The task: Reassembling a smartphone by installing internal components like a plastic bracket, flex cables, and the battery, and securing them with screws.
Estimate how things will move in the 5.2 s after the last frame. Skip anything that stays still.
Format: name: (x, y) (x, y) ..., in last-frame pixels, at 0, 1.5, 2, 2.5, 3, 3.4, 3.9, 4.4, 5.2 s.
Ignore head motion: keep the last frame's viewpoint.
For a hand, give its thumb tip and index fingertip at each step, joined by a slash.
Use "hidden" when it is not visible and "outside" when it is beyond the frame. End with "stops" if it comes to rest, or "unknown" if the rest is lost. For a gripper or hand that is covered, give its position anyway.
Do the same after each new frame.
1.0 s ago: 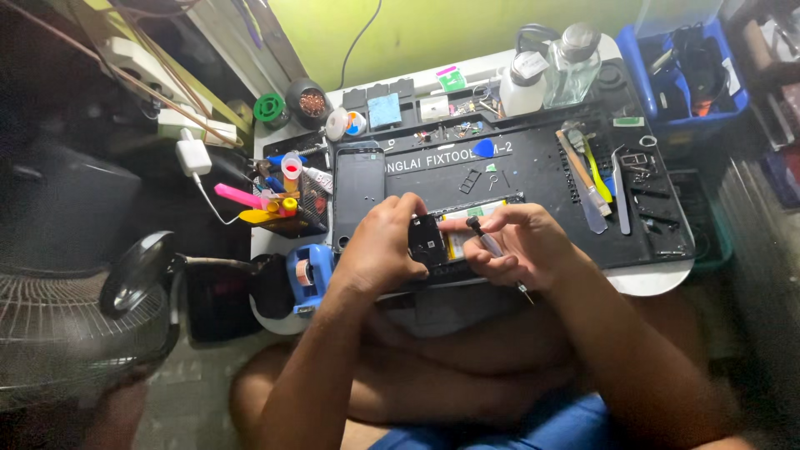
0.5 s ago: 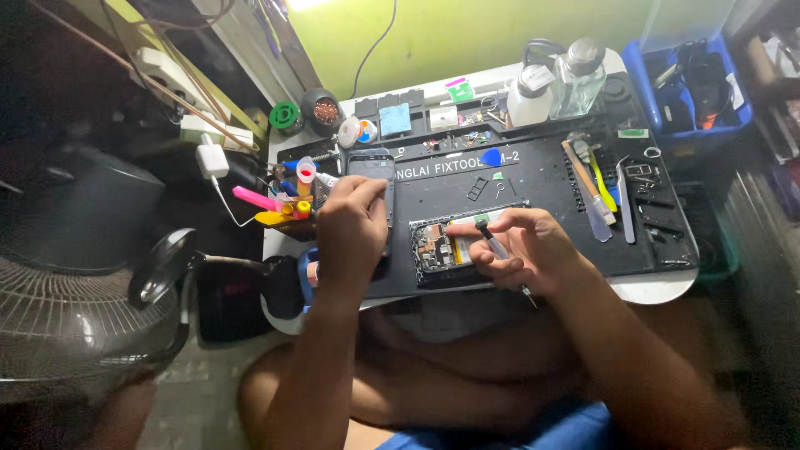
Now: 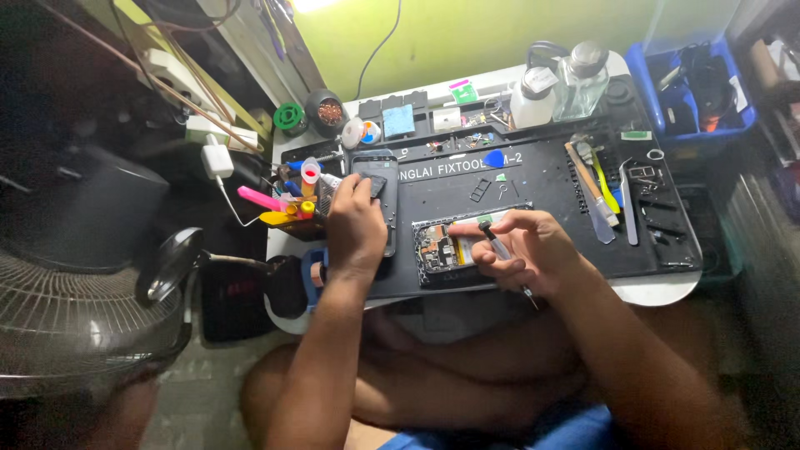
precision screwdriver: (505, 257) (577, 189) (549, 195) (587, 188) (567, 181) (549, 190) (534, 197) stops
left hand: (378, 214)/(372, 193) (511, 274)/(486, 217) (489, 285)/(473, 225) (496, 283)/(473, 221) (490, 287)/(485, 228) (504, 276)/(484, 224) stops
right hand: (502, 226)/(452, 229) (577, 161)/(553, 166) (534, 186)/(533, 174) (579, 157)/(568, 169) (562, 162)/(565, 164) (534, 179)/(544, 175) (520, 192)/(525, 183) (516, 196)/(522, 184) (525, 201)/(528, 183)

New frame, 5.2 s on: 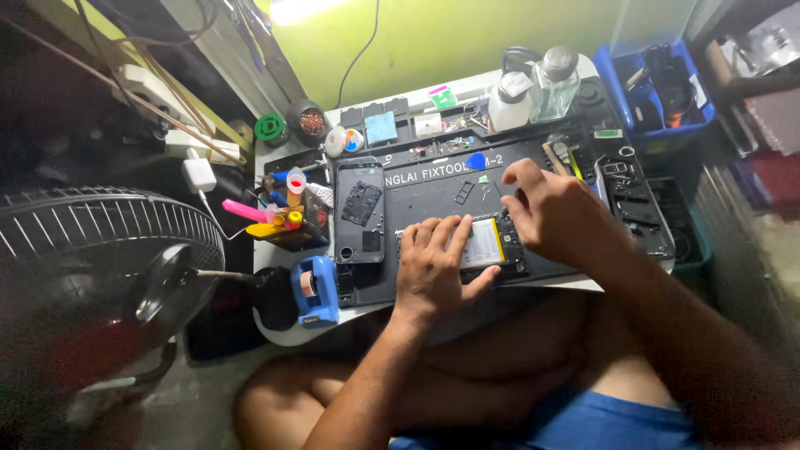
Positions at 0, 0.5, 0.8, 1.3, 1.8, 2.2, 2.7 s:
precision screwdriver: (516, 198) (505, 195) (498, 202) (500, 202) (500, 206) (508, 200) (518, 192)
left hand: (498, 273)/(471, 222) (510, 266)/(476, 224) (506, 239)/(498, 228) (497, 233)/(494, 232) (497, 226)/(494, 224) stops
right hand: (511, 201)/(512, 183) (501, 189)/(509, 187) (498, 202)/(496, 190) (498, 197)/(503, 188) (502, 204)/(501, 190) (497, 204)/(503, 184) (513, 186)/(520, 173)

